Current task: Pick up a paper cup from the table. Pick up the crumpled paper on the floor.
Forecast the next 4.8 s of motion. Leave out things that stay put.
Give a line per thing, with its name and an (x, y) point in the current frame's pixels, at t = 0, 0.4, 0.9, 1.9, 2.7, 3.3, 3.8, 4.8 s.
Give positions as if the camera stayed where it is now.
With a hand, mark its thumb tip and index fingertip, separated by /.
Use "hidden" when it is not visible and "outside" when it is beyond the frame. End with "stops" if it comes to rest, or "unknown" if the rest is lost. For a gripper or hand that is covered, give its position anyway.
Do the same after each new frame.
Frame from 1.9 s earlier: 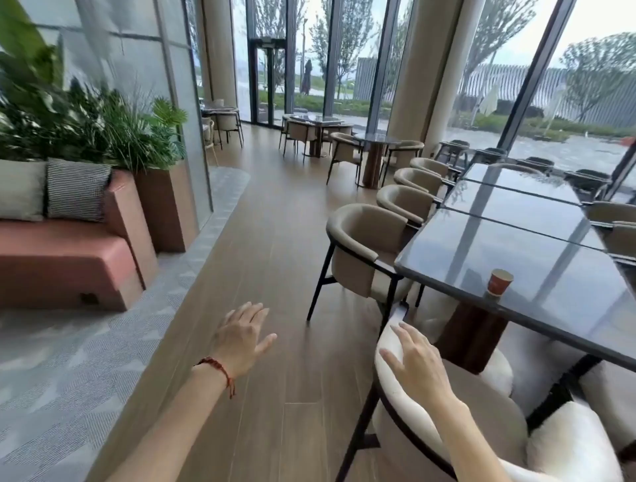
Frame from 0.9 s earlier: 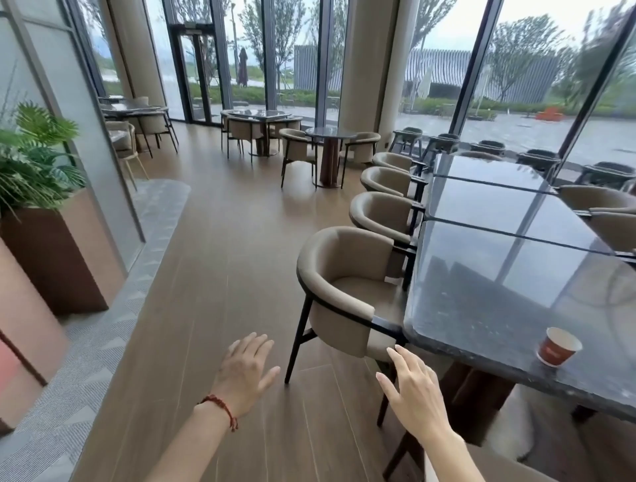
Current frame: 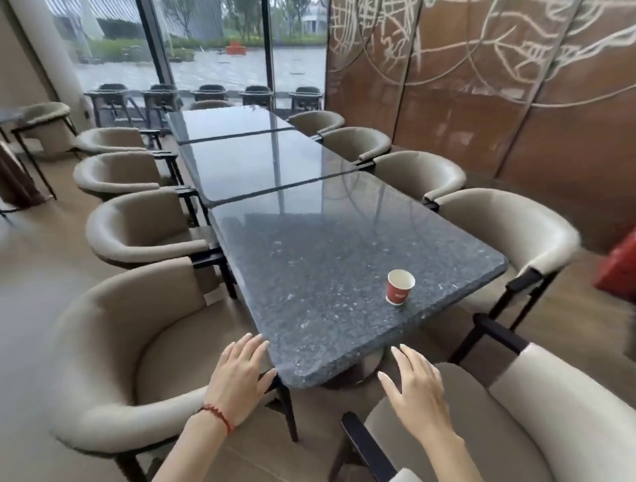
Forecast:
red paper cup: (399, 286) (399, 286) (397, 284) (337, 305) outside hidden hidden hidden
left hand: (274, 355)/(260, 355) (322, 309)/(305, 315) (321, 287)/(307, 294) (264, 324)/(249, 339) outside unknown
right hand: (382, 376)/(392, 366) (406, 322)/(417, 320) (385, 274)/(409, 261) (324, 304)/(337, 278) outside unknown

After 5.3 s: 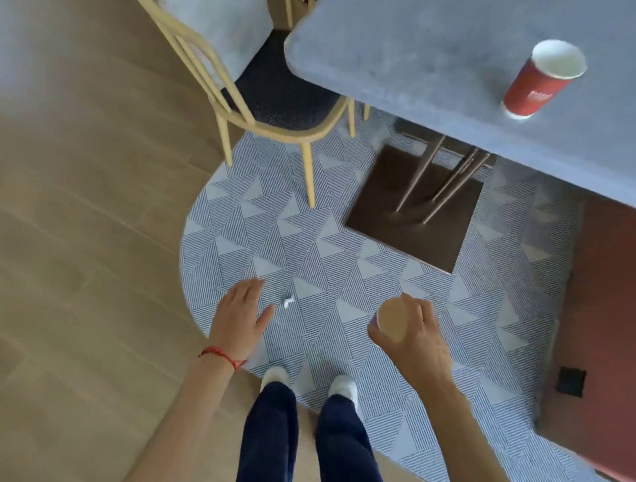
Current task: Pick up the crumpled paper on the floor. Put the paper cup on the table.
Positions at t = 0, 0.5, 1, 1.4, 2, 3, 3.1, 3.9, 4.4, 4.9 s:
red paper cup: (393, 320) (351, 303) (343, 293) (346, 294) (347, 291) (405, 284) (425, 277) outside outside (555, 51)
crumpled white paper: (288, 301) (288, 301) (291, 298) (291, 296) (278, 284) (221, 221) (244, 205) (468, 60) (455, 19) (421, 34)
left hand: (276, 296)/(259, 288) (287, 299)/(284, 286) (290, 308)/(290, 297) (292, 299)/(291, 298) (284, 279)/(279, 283) (227, 220)/(223, 221) (252, 204)/(242, 206) (471, 74)/(468, 60) (462, 24)/(453, 20) (426, 44)/(422, 32)
right hand: (370, 322)/(403, 293) (338, 307)/(353, 291) (333, 298)/(346, 283) (335, 298)/(348, 284) (333, 297)/(351, 275) (366, 282)/(426, 242) (383, 276)/(447, 237) (605, 86)/outside outside (526, 60)/(565, 32)

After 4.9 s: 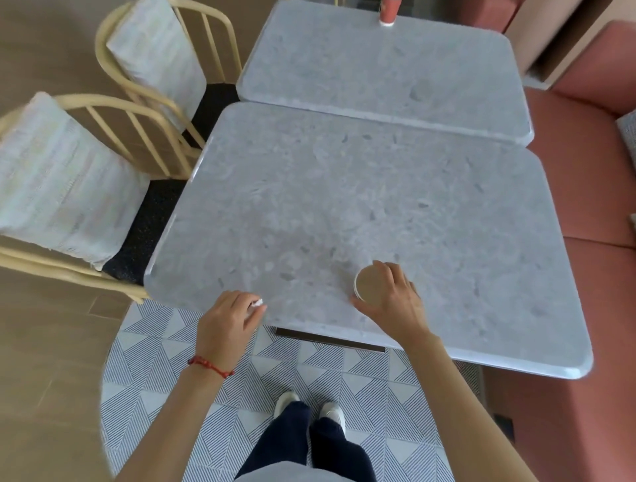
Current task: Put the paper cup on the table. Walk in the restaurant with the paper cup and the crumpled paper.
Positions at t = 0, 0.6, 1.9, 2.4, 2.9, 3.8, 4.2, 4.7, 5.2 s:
red paper cup: (371, 284) (352, 293) outside outside outside outside outside outside outside
crumpled white paper: (256, 303) (225, 351) outside outside outside outside outside outside outside
red paper cup: (364, 290) (348, 299) outside outside outside outside outside outside outside
left hand: (263, 311)/(256, 305) (235, 348)/(225, 349) outside outside outside outside outside outside outside
right hand: (351, 298)/(375, 261) (335, 310)/(350, 266) outside outside outside outside outside outside outside

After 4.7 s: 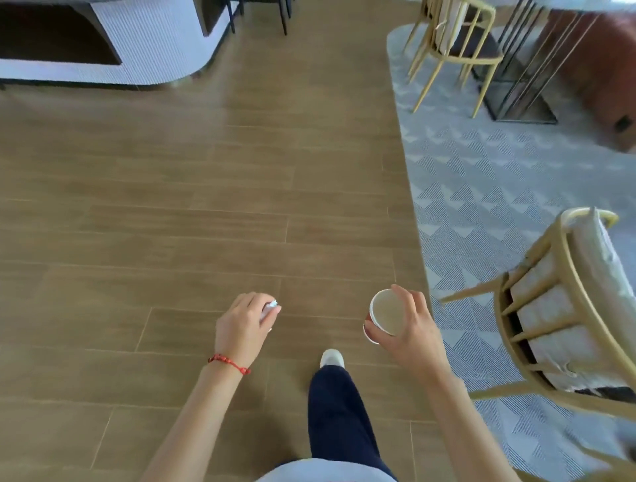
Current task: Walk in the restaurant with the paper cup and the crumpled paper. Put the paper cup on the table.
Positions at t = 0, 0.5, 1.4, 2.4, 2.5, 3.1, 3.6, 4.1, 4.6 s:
red paper cup: (387, 312) (404, 171) (465, 91) outside outside outside outside outside outside
crumpled white paper: (270, 305) (316, 165) (413, 69) (608, 59) (627, 58) outside outside outside outside
red paper cup: (372, 329) (391, 182) (452, 95) (631, 80) outside outside outside outside hidden
left hand: (275, 306)/(272, 308) (319, 167)/(316, 168) (417, 65)/(411, 74) (602, 65)/(607, 58) (621, 64)/(627, 56) outside outside outside outside
right hand: (365, 320)/(392, 283) (386, 176)/(408, 153) (453, 89)/(477, 84) (631, 75)/outside outside outside outside outside outside

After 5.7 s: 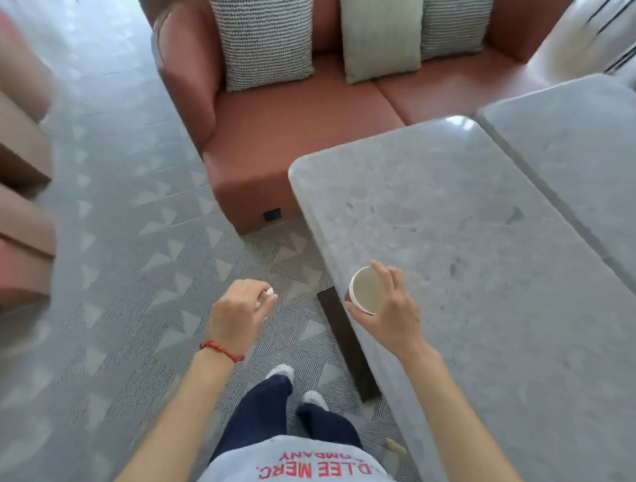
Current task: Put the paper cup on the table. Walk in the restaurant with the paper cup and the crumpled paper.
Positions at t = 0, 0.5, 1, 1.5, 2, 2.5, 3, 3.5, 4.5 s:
red paper cup: (366, 290) (153, 360) outside outside outside hidden outside outside hidden
crumpled white paper: (267, 293) (57, 453) outside outside outside hidden outside outside hidden
red paper cup: (354, 300) (155, 374) outside outside outside outside hidden hidden hidden
left hand: (273, 298)/(267, 294) (70, 444)/(60, 453) outside outside outside unknown
right hand: (345, 305)/(370, 262) (140, 391)/(132, 326) outside outside outside unknown

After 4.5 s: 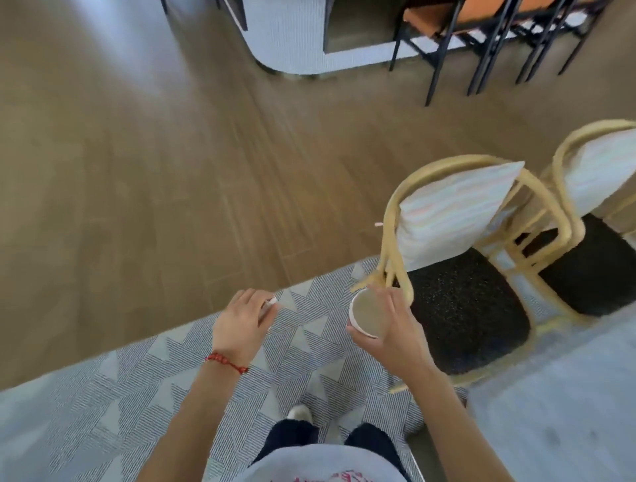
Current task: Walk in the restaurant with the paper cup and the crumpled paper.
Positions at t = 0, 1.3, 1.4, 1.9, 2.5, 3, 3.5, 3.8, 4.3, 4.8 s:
red paper cup: (367, 313) (354, 84) (362, 81) (433, 81) (518, 47) (562, 31) outside outside outside outside
crumpled white paper: (270, 302) (293, 70) (306, 63) (391, 59) (477, 26) (527, 15) (601, 14) outside outside outside
red paper cup: (356, 322) (344, 100) (353, 97) (420, 96) (503, 62) (545, 46) (624, 44) outside outside outside
left hand: (277, 302)/(271, 303) (293, 75)/(292, 70) (305, 68)/(305, 61) (389, 63)/(390, 58) (476, 27)/(475, 27) (524, 19)/(527, 14) (599, 18)/(601, 13) outside outside outside
right hand: (346, 324)/(368, 280) (339, 86)/(364, 72) (348, 81)/(375, 70) (420, 77)/(450, 76) (506, 45)/(534, 42) (550, 29)/(578, 28) (631, 27)/outside outside outside outside

